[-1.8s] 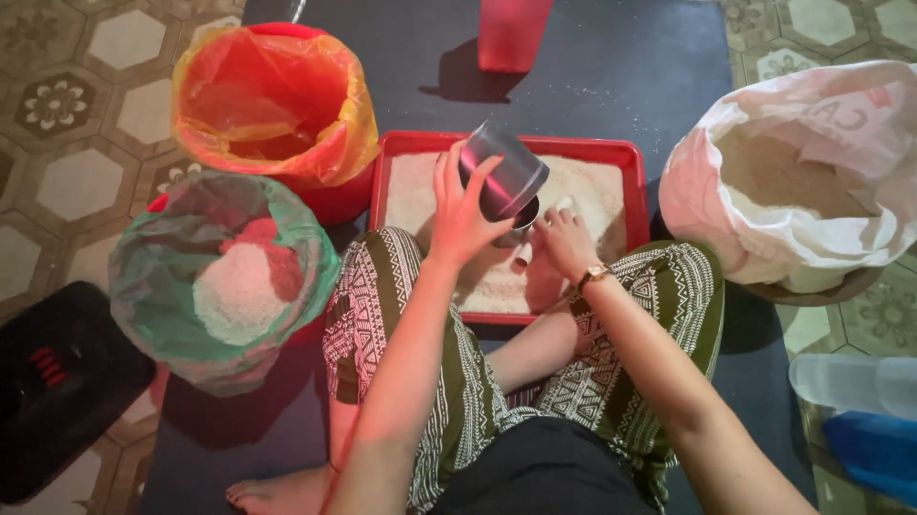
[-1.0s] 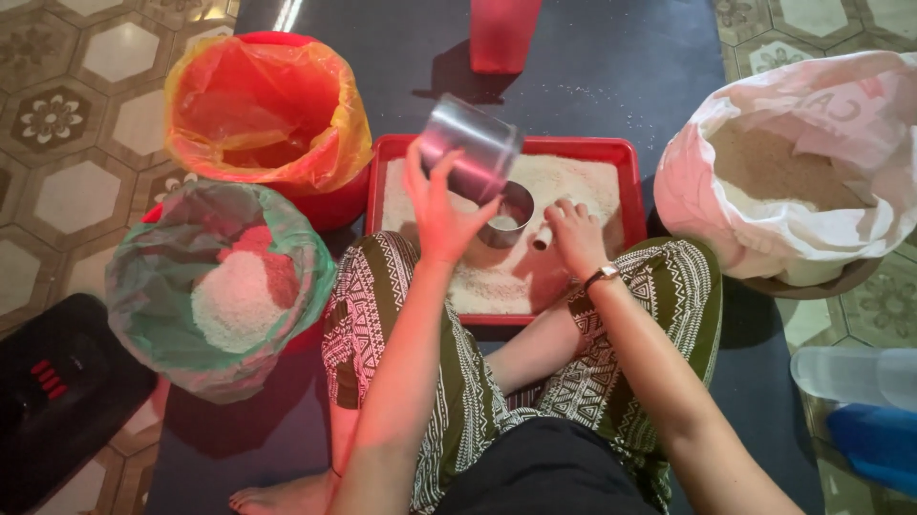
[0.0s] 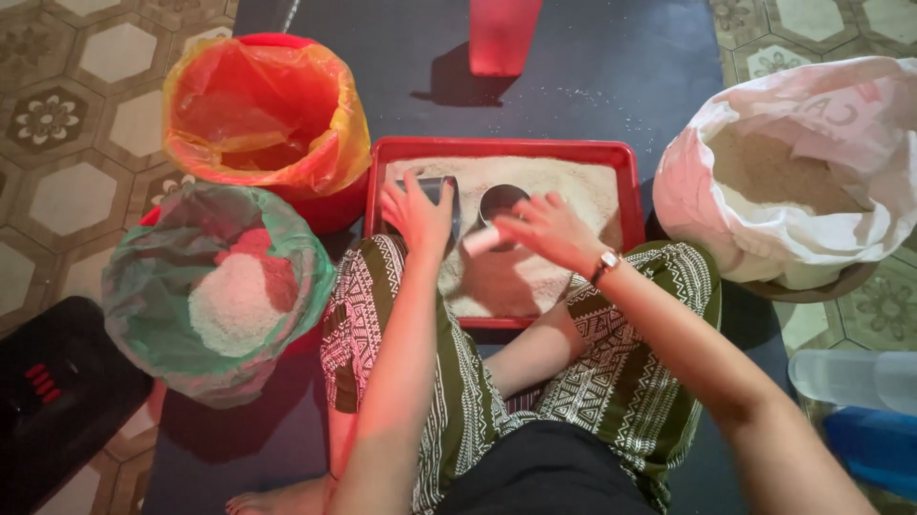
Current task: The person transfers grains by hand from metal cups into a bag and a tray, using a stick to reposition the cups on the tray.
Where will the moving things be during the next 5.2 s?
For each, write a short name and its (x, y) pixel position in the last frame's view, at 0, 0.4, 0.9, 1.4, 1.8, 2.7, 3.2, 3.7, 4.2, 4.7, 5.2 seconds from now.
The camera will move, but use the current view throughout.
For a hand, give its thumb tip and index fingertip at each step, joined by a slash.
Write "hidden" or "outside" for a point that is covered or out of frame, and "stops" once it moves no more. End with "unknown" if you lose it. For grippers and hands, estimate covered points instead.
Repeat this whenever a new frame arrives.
small steel cup: (502, 209) (508, 213) (432, 191) (214, 252) (199, 253) (168, 259) (175, 260) (177, 252) (176, 258) (188, 251) (182, 252)
white stick: (502, 233) (557, 220) stops
left hand: (454, 186)/(426, 173) (513, 250)/(517, 237) (424, 216)/(425, 209) (186, 286)/(197, 282) (173, 300)/(193, 289) (167, 317)/(171, 290) (175, 318)/(177, 288) (171, 312)/(179, 286) (169, 312)/(175, 301) stops
right hand: (506, 233)/(503, 221) (579, 266)/(578, 242) (516, 372)/(512, 339) (576, 321)/(595, 300) (572, 325)/(578, 323) (632, 280)/(640, 270) (598, 276)/(599, 293) (588, 334)/(564, 309) (609, 313)/(589, 302) (629, 280)/(619, 274) (589, 258)/(592, 256)

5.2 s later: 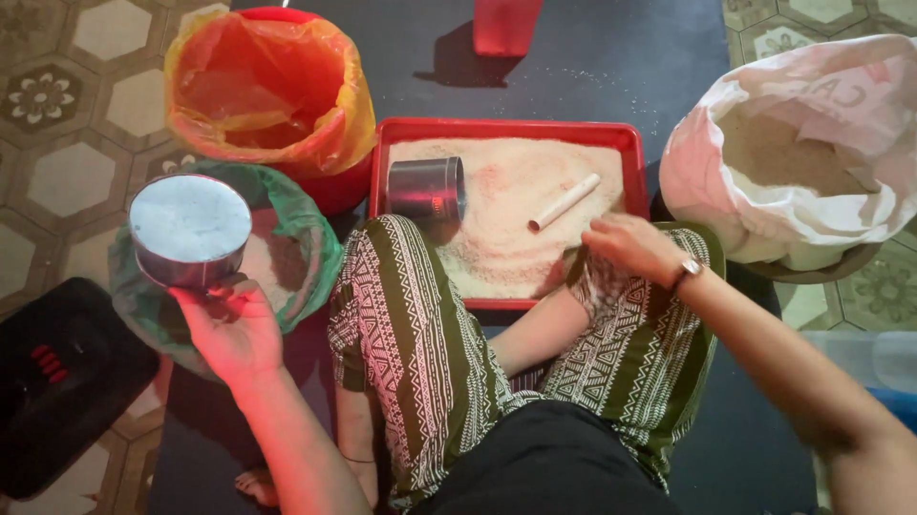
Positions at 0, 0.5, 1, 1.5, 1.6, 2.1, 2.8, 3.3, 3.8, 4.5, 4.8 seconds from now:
large dark metal cup: (426, 189) (426, 189) (426, 189) (426, 189) (426, 189) (437, 187) (440, 185) (463, 180) (473, 181) (465, 147) (484, 159)
small steel cup: (191, 230) (345, 153) (498, 202) (520, 203) (536, 206) (539, 218) (562, 196) (565, 190) (570, 191) (524, 200) (525, 204)
white stick: (565, 202) (565, 202) (578, 199) (605, 183) stops
left hand: (175, 292)/(187, 283) (305, 195)/(315, 193) (476, 199)/(479, 206) (501, 212)/(495, 202) (507, 221)/(509, 206) (450, 190)/(403, 159) (478, 201)/(422, 160) (496, 205)/(444, 152) (502, 208)/(453, 147) (468, 162)/(415, 145) (505, 181)/(447, 133)
right hand: (595, 247)/(598, 245) (577, 302)/(574, 289) (543, 239)/(545, 230) (563, 218)/(568, 186) (553, 224)/(557, 179) (527, 250)/(525, 208) (553, 213)/(565, 217) (567, 200)/(569, 211) (580, 195)/(578, 202) (526, 231)/(530, 227) (524, 229)/(528, 219)

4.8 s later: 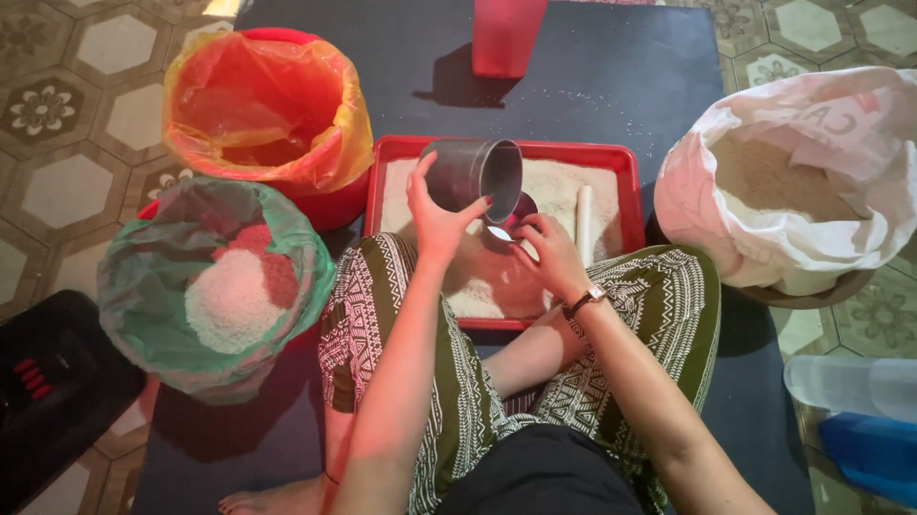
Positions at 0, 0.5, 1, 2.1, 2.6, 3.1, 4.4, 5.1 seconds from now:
large dark metal cup: (471, 177) (497, 166) (435, 161) (429, 206) stops
small steel cup: (512, 223) (510, 220) (510, 220) (510, 220) (509, 218) (504, 212) (242, 204) (361, 149)
white stick: (585, 225) (582, 208) (579, 205) (516, 229) (520, 279) (534, 259) (532, 259) (526, 263)
left hand: (493, 199)/(435, 150) (507, 215)/(504, 167) (471, 196)/(424, 150) (450, 192)/(431, 178) (509, 253)/(513, 234) (507, 236)/(511, 236) (226, 236)/(242, 241) (341, 176)/(339, 172)
right hand: (513, 246)/(517, 236) (562, 225)/(579, 213) (569, 225)/(587, 207) (539, 241)/(522, 222) (530, 280)/(526, 260) (544, 265)/(547, 250) (538, 267)/(541, 252) (532, 268)/(532, 254)

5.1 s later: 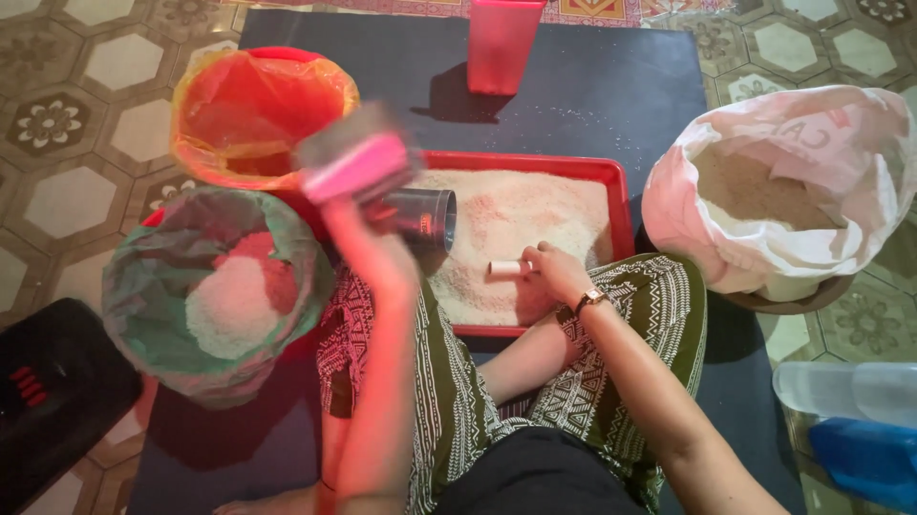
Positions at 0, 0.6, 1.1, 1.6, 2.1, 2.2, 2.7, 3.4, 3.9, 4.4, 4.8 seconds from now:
large dark metal cup: (420, 219) (420, 219) (420, 219) (420, 219) (427, 216) (428, 212) (425, 211) (448, 205) (449, 204) (449, 205) (439, 200)
small steel cup: (360, 159) (505, 216) (508, 215) (508, 215) (532, 218) (539, 213) (575, 203) (560, 210) (549, 219) (543, 207) (508, 227)
left hand: (339, 186)/(338, 181) (522, 249)/(512, 232) (581, 249)/(581, 211) (484, 207)/(521, 200) (459, 203)/(420, 183) (464, 212)/(417, 183) (460, 216)/(402, 182) (482, 219)/(433, 179) (483, 218)/(432, 179) (481, 217)/(430, 178) (449, 199)/(390, 180)
right hand: (527, 276)/(527, 262) (537, 246)/(545, 230) (569, 234)/(550, 222) (508, 248)/(497, 215) (540, 239)/(549, 238) (539, 234)/(550, 238) (578, 206)/(575, 208) (570, 206)/(567, 214) (564, 209)/(560, 210) (558, 211)/(552, 213) (509, 247)/(516, 245)

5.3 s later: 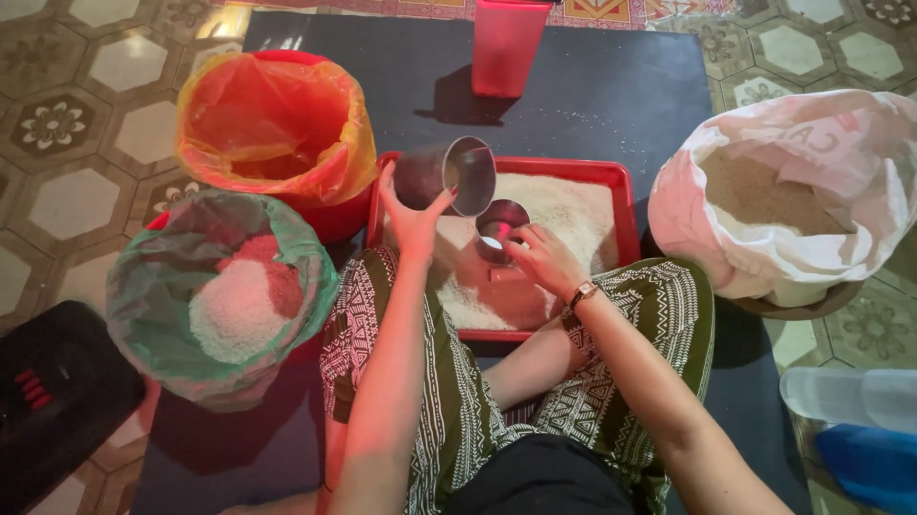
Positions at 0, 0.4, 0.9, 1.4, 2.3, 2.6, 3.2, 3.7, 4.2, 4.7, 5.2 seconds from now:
large dark metal cup: (446, 177) (459, 173) (477, 165) (420, 179) (447, 228) stops
small steel cup: (502, 230) (497, 230) (497, 230) (497, 230) (497, 230) (497, 230) (497, 230) (497, 230) (513, 233) (498, 312) (305, 271)
white stick: (519, 275) (519, 275) (519, 275) (518, 267) (598, 183) (589, 176) (563, 259) (576, 285) stops
left hand: (457, 188)/(391, 159) (485, 212)/(438, 163) (494, 213)/(481, 172) (455, 204)/(405, 162) (412, 331)/(399, 299) (285, 441)/(247, 404) unknown
right hand: (511, 250)/(509, 248) (549, 222)/(551, 206) (544, 235)/(551, 220) (526, 274)/(531, 260) (542, 224)/(546, 209) (525, 213)/(530, 193) (546, 267)/(542, 264) (520, 274)/(538, 210) (516, 258)/(529, 248) (505, 353)/(520, 334) (497, 353)/(496, 327)

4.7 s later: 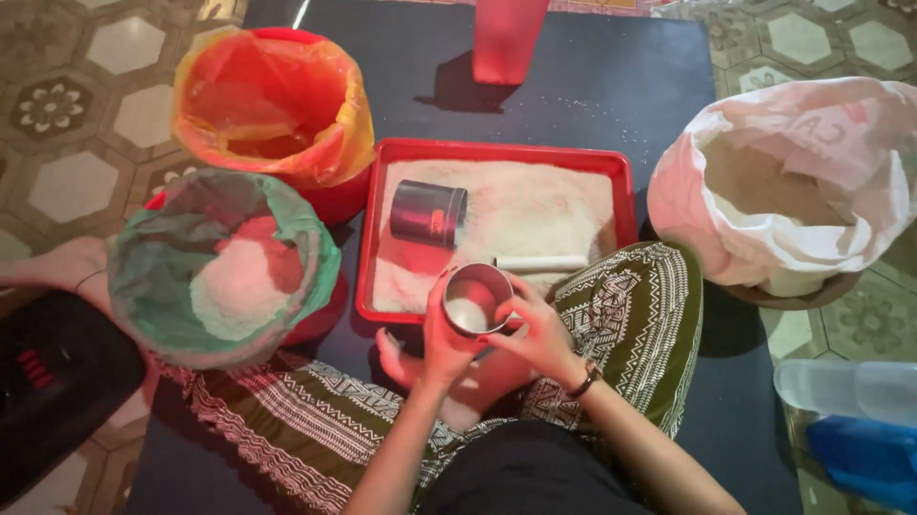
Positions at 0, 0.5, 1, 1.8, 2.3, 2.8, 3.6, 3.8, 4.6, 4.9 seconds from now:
small steel cup: (477, 300) (280, 259) (273, 248) (523, 233) (535, 225) stops
left hand: (508, 333)/(453, 274) (261, 268)/(264, 256) (213, 253)/(258, 227) (506, 299)/(480, 268) (511, 332)/(514, 321) (512, 333)/(512, 325) (503, 332)/(506, 324) (505, 332)/(507, 328) (507, 333)/(508, 330) (450, 277)/(445, 263)
right hand: (483, 340)/(498, 322) (480, 341)/(479, 316) (476, 342)/(478, 318) (529, 252)/(540, 248) (551, 249)/(566, 217) (645, 245)/(669, 227) (707, 249)/(693, 241) (711, 244)/(699, 237) (711, 244)/(701, 233) (723, 261)/(731, 255)

